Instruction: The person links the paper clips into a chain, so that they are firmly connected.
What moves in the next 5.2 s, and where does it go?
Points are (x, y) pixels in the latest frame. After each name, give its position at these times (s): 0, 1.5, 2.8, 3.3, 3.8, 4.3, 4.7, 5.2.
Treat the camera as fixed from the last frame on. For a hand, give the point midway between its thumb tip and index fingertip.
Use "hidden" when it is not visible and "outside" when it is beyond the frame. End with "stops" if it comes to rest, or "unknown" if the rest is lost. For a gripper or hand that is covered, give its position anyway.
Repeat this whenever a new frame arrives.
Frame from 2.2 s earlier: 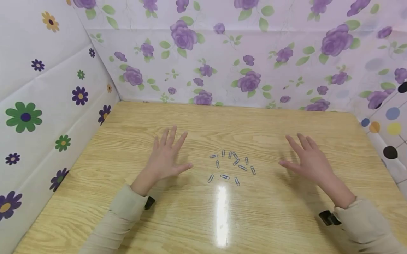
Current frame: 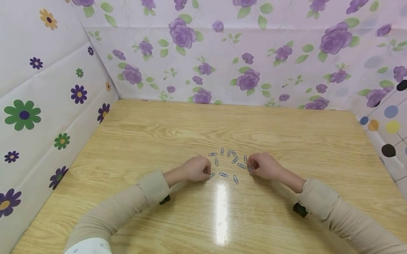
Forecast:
blue paper clip: (211, 175) (229, 156) (228, 160) hidden hidden hidden hidden hidden
blue paper clip: (250, 169) (236, 158) (236, 160) (233, 158) (229, 156) stops
left hand: (207, 176) (227, 155) (227, 157) (228, 158) (223, 156) stops
right hand: (246, 169) (234, 157) (235, 159) (233, 158) (241, 154) (243, 156) (242, 159) (241, 160)

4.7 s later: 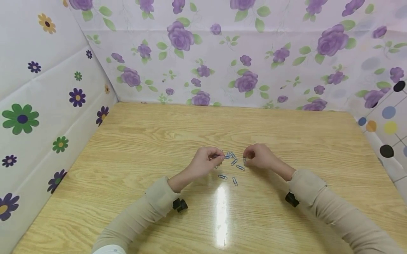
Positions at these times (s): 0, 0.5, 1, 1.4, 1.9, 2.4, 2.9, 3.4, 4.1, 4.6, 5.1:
blue paper clip: (245, 162) (242, 162) (237, 161) (232, 159) (233, 157) (236, 156) (236, 158) (235, 160) (231, 158) stops
right hand: (241, 160) (240, 162) (237, 161) (233, 160) (233, 159) (237, 157) (237, 159) (236, 160) (238, 165) (237, 168) (235, 161)

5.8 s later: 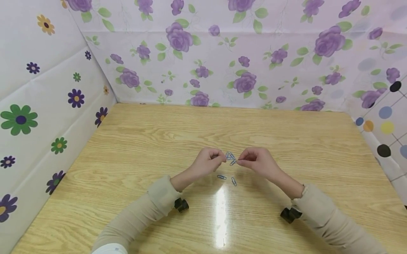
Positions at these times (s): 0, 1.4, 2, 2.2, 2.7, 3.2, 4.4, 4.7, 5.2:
right hand: (235, 161) (232, 158) (232, 159) (234, 158) (234, 159) (232, 158) (232, 153) (229, 152) (228, 154)

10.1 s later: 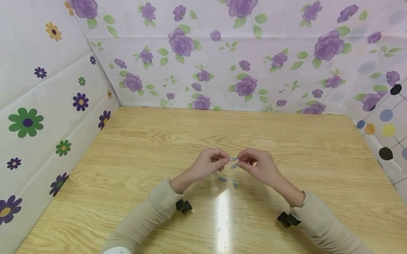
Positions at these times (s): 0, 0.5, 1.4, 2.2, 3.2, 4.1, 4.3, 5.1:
blue paper clip: (234, 167) (234, 167) (234, 167) (235, 165) (240, 160) (234, 155) (233, 156) (236, 155)
right hand: (234, 161) (237, 160) (231, 164) (231, 164) (237, 156) (233, 152) (231, 153) (237, 152)

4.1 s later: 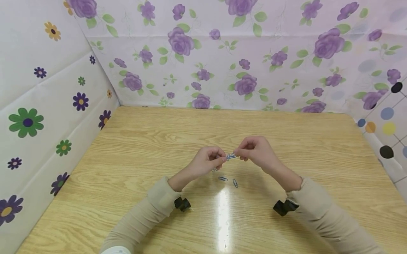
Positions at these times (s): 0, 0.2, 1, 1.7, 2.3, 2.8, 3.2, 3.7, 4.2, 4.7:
right hand: (233, 151) (231, 152) (237, 151) (234, 154) (234, 156) (235, 168) (232, 176) (232, 182) (235, 180) (236, 173)

